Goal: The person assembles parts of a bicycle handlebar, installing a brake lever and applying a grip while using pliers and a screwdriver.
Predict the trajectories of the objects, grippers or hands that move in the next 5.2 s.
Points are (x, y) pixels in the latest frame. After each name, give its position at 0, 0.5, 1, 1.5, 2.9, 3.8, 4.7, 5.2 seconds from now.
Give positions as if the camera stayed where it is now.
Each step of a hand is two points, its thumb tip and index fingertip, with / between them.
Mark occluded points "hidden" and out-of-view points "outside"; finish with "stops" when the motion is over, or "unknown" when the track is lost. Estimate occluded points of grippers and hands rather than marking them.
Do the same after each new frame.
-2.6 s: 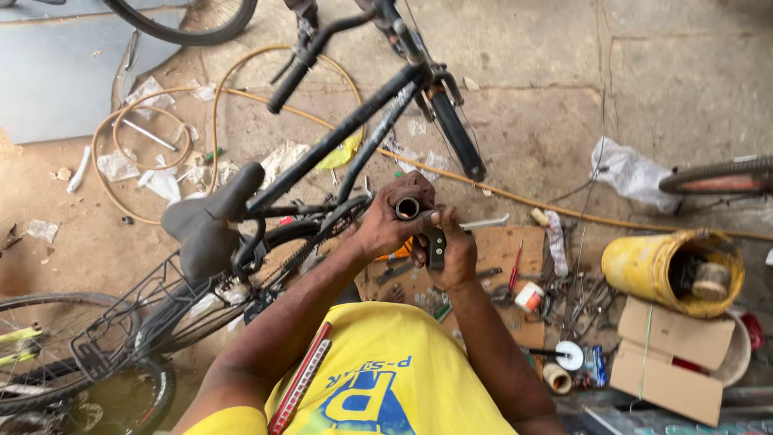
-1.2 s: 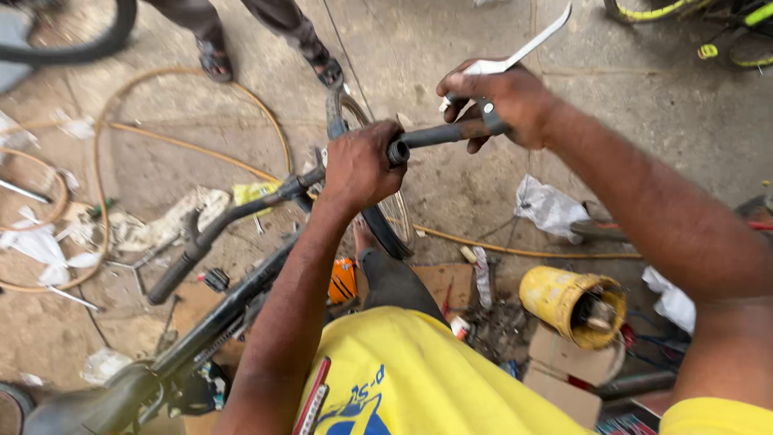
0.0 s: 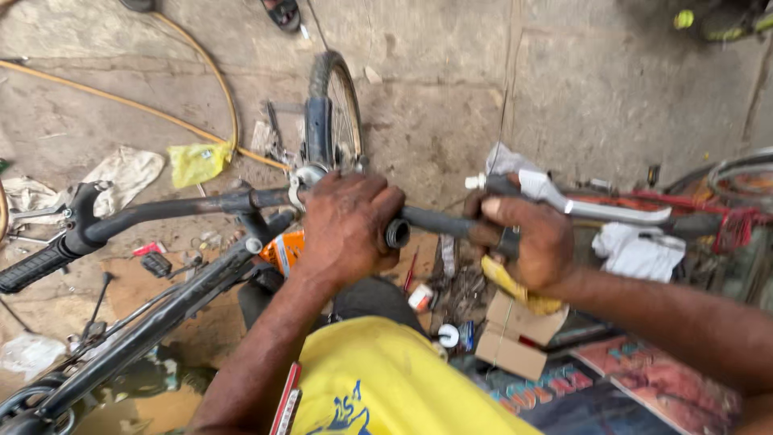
black bicycle: (163, 312) (137, 338) outside (316, 370) (278, 368) (250, 366) (234, 381) (229, 343)
silver and black brake lever: (537, 193) (545, 236) outside stops
black rubber handlebar grip: (396, 233) (397, 243) (389, 243) (362, 245) (355, 191) (330, 194) (329, 203) (488, 277)
red-handled pliers: (287, 401) (287, 401) (287, 401) hidden hidden (351, 81) (341, 65) (392, 165)
left hand: (387, 246)/(387, 213) (386, 262)/(391, 226) (398, 253)/(425, 223) (383, 249)/(401, 220) (375, 160)/(372, 153) (348, 165)/(345, 169) (338, 171)/(332, 177) (508, 253)/(485, 207)
right hand: (497, 205)/(474, 207) (510, 222)/(482, 205) outside/(449, 432) outside (563, 167)/(565, 178) (504, 167)/(514, 157) (488, 172)/(498, 158) (460, 235)/(452, 231)

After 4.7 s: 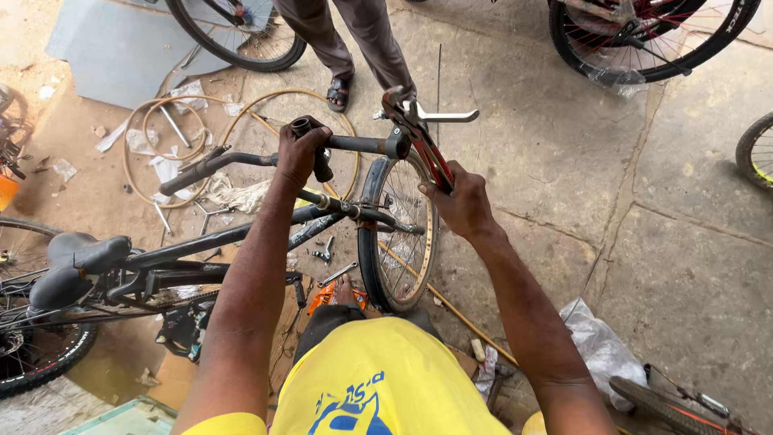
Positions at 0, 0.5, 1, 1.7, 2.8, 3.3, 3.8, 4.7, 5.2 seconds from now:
black bicycle: (217, 239) (232, 221) (232, 221) (232, 221) (232, 221) (232, 221) (232, 221) (257, 198) (251, 196)
black rubber handlebar grip: (310, 143) (342, 188) (321, 295) (290, 321) (326, 359) (317, 374) (414, 218) (372, 164) (381, 162)
red-handled pliers: (418, 139) (439, 242) (495, 311) (399, 352) (330, 341) (320, 382) (434, 219) (379, 151) (391, 157)
red Y-shaped screwdriver: hidden hidden (366, 270) (366, 270) (403, 263) (405, 302) (409, 379) (447, 125) (418, 124)
left hand: (321, 125)/(321, 132) (350, 166)/(358, 145) (335, 294)/(332, 296) (300, 326)/(295, 330) (341, 357)/(340, 350) (333, 367)/(334, 368) (433, 240)/(422, 180) (392, 176)/(396, 148) (397, 184)/(405, 157)
right hand: (424, 184)/(436, 178) (425, 270)/(422, 266) (484, 311)/(483, 316) (399, 378)/(407, 372) (395, 272)/(394, 257) (366, 340)/(375, 330) (433, 362)/(435, 370) (432, 119)/(426, 102) (406, 145)/(401, 127)

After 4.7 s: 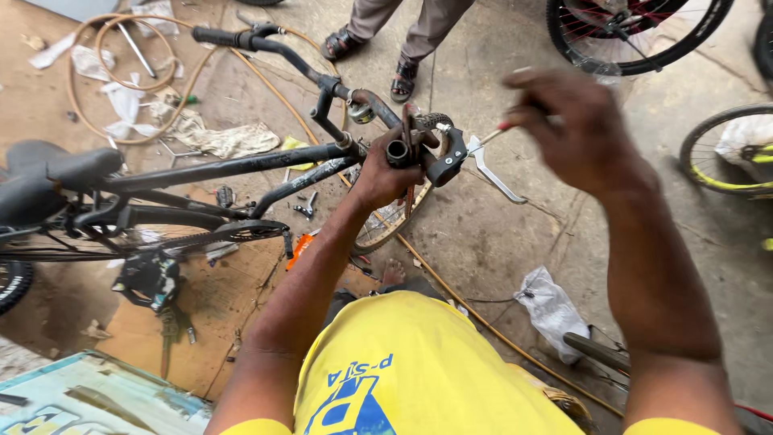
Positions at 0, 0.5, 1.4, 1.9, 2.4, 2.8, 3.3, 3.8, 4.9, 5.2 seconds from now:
black bicycle: (230, 167) (237, 164) (243, 164) (245, 160) (236, 158) (242, 157) (232, 160) stops
black rubber handlebar grip: (397, 152) (406, 151) (414, 163) (413, 161) (410, 164) (403, 163) (402, 161) (402, 156) stops
red-handled pliers: (409, 139) (419, 148) (425, 147) (424, 149) (422, 149) (415, 146) (414, 143) (415, 140) stops
red Y-shaped screwdriver: (505, 126) (469, 118) (447, 142) (447, 151) (524, 138) (534, 142) (461, 122) (469, 114) (477, 117) (466, 106)
right hand: (509, 116)/(510, 94) (461, 138)/(462, 117) (452, 138)/(451, 136) (445, 147)/(451, 166) (525, 127)/(513, 120) (509, 145)/(505, 125) (435, 149)/(432, 133) (438, 148)/(434, 135) (444, 144)/(444, 131) (442, 148)/(443, 140)

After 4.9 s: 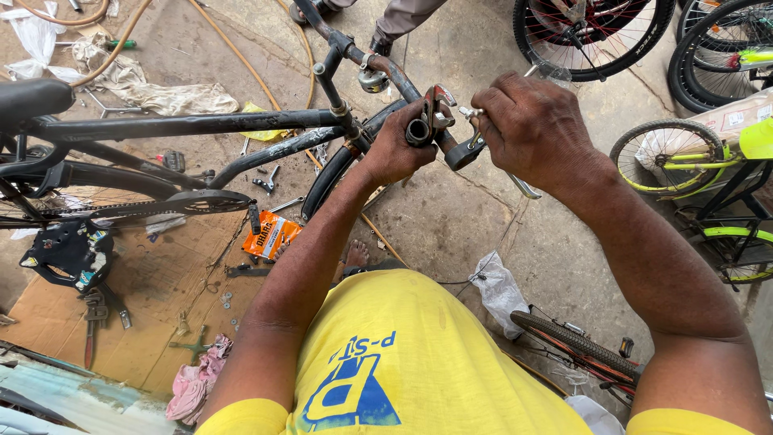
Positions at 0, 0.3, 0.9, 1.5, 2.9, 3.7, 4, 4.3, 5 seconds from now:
black bicycle: (193, 124) (199, 126) (190, 118) (183, 116) (252, 123) (233, 117) (258, 111) (272, 106) (267, 103)
black rubber handlebar grip: (418, 130) (420, 130) (412, 126) (421, 120) (414, 95) (419, 33) (411, 43) (410, 34) (391, 22)
red-handled pliers: (434, 114) (435, 112) (427, 108) (436, 103) (428, 105) (503, 135) (508, 74) (636, 122) (524, 69)
red Y-shaped screwdriver: (507, 94) (491, 82) (481, 114) (465, 109) hidden hidden hidden hidden hidden
left hand: (431, 152)/(447, 117) (433, 153)/(444, 119) (430, 148)/(440, 109) (434, 143)/(451, 103) (441, 107)/(441, 86) (448, 41)/(429, 48) (444, 33)/(421, 46) (435, 25)/(423, 38) outside
right hand: (479, 119)/(482, 105) (470, 124)/(471, 115) (495, 81)/(473, 77) (491, 116)/(463, 122) (385, 179)/(393, 151) (479, 160)/(487, 164) (500, 95)/(507, 106) (549, 109)/(549, 114) (490, 108)/(489, 110)

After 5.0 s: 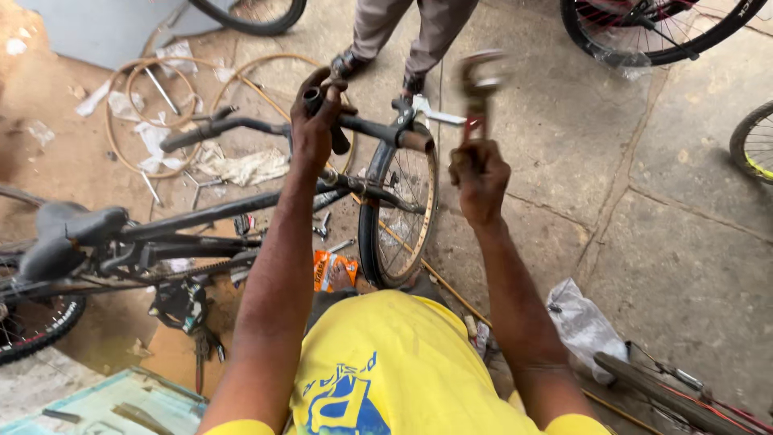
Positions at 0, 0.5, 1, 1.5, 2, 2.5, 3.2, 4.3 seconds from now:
black rubber handlebar grip: (324, 115) (332, 118) (335, 115) (336, 106) (333, 90) (314, 86) (321, 96) (322, 111)
red-handled pliers: (476, 115) (465, 137) (404, 151) (386, 152) (517, 143) (463, 10) (414, 139) (422, 176)
left hand: (331, 95)/(331, 80) (344, 90)/(340, 76) (360, 94)/(363, 102) (351, 74)/(362, 88) (352, 71)/(359, 82) (332, 60)/(344, 67) (353, 77)/(359, 76) (347, 69)/(356, 87)
right hand: (447, 161)/(449, 162) (428, 171)/(432, 175) (388, 177)/(393, 183) (384, 170)/(388, 175) (449, 149)/(460, 136) (407, 61)/(411, 58) (405, 162)/(402, 172) (410, 193)/(403, 201)

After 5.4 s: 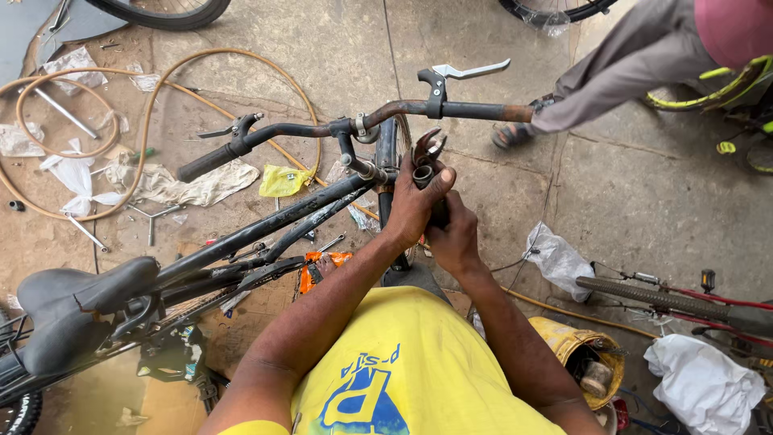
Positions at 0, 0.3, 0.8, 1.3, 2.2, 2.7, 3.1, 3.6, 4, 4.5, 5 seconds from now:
black bicycle: (266, 226) (266, 226) (266, 226) (254, 212) (244, 236) (253, 232) (246, 228) (230, 206) (222, 222) (269, 191) (269, 191)
black rubber handlebar grip: (428, 187) (480, 205) (489, 252) (489, 263) (552, 123) (545, 118) (537, 133) (672, 198) (542, 246) (557, 229) (526, 255)
red-handled pliers: (425, 155) (429, 209) (447, 266) (466, 305) (435, 202) stops
left hand: (450, 175)/(433, 145) (446, 173)/(457, 177) (490, 224)/(466, 225) (422, 126)/(420, 135) (412, 76)/(417, 83) (424, 74)/(419, 88) (433, 79)/(417, 104) (426, 71)/(416, 96) (398, 59)/(393, 69) (505, 197)/(508, 172) (513, 263)/(511, 252)
right hand: (427, 219)/(435, 199) (460, 214)/(461, 205) (480, 268)/(473, 259) (485, 276)/(490, 271) (553, 130)/(561, 103) (543, 127)/(541, 103) (567, 147)/(545, 113) (699, 237)/(689, 194) (526, 258)/(535, 241) (541, 234)/(543, 215) (532, 253)/(551, 255)

